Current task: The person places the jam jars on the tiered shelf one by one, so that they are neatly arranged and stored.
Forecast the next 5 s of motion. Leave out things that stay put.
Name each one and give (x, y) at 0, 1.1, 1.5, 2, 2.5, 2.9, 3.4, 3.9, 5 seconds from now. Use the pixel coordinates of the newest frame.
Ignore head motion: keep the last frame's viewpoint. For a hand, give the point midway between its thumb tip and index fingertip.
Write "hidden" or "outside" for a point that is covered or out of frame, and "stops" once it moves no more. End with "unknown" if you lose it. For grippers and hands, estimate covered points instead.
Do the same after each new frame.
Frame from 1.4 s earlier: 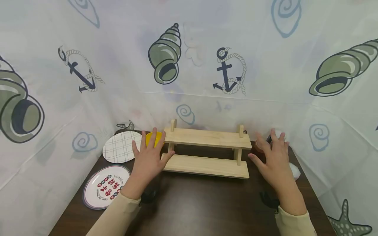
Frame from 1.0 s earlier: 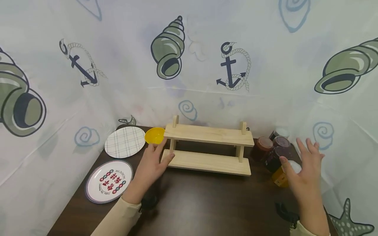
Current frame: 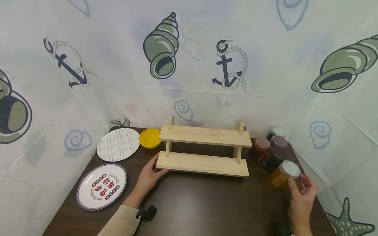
yellow jam jar with white lid: (285, 174) (286, 175) (287, 176) (254, 149) (210, 131) (190, 123) (189, 122) (185, 122) (185, 123)
right hand: (292, 176) (276, 175) (278, 175) (246, 150) (204, 132) (185, 123) (185, 125) (182, 127) (206, 136)

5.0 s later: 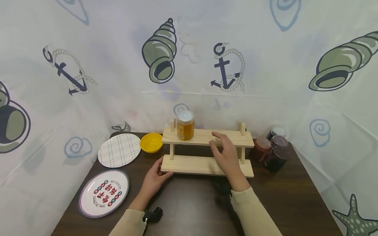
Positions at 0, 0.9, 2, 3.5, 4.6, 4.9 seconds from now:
dark jam jar with dark maroon lid: (276, 159) (276, 159) (277, 158) (282, 159) (256, 140) (231, 132)
right hand: (206, 138) (275, 144) (277, 158) (277, 159) (248, 139) (226, 132)

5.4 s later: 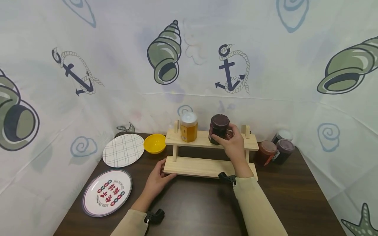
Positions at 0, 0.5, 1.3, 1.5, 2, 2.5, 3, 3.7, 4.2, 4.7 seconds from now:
right hand: (213, 129) (213, 132) (211, 133) (214, 133) (231, 140) (262, 142) (287, 144) (278, 151) (264, 149) (262, 151)

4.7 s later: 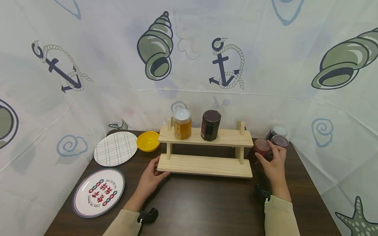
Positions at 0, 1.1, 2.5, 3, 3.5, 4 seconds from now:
red jam jar: (260, 149) (260, 152) (245, 131) (238, 128) stops
right hand: (256, 148) (257, 150) (243, 128) (235, 124) (234, 129) (233, 129)

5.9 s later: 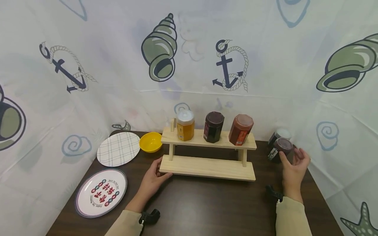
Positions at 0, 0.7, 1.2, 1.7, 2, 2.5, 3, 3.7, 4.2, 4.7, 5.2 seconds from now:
purple jam jar with light purple lid: (280, 149) (280, 150) (280, 150) (280, 150) (282, 152) (287, 154) (290, 152) (288, 136) (239, 139) (197, 151) (187, 157)
right hand: (285, 150) (276, 151) (273, 151) (273, 150) (274, 150) (277, 151) (282, 150) (277, 134) (230, 140) (189, 152) (181, 159)

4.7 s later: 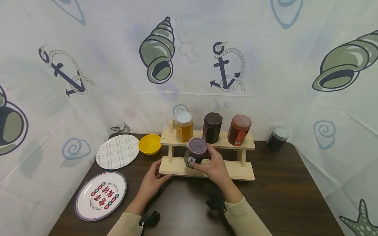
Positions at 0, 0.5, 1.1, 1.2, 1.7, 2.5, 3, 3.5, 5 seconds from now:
purple jam jar with light purple lid: (196, 152) (186, 158) stops
right hand: (188, 153) (180, 160) (182, 161) (181, 161) (181, 162) (185, 159) (219, 147) (280, 133) (272, 139)

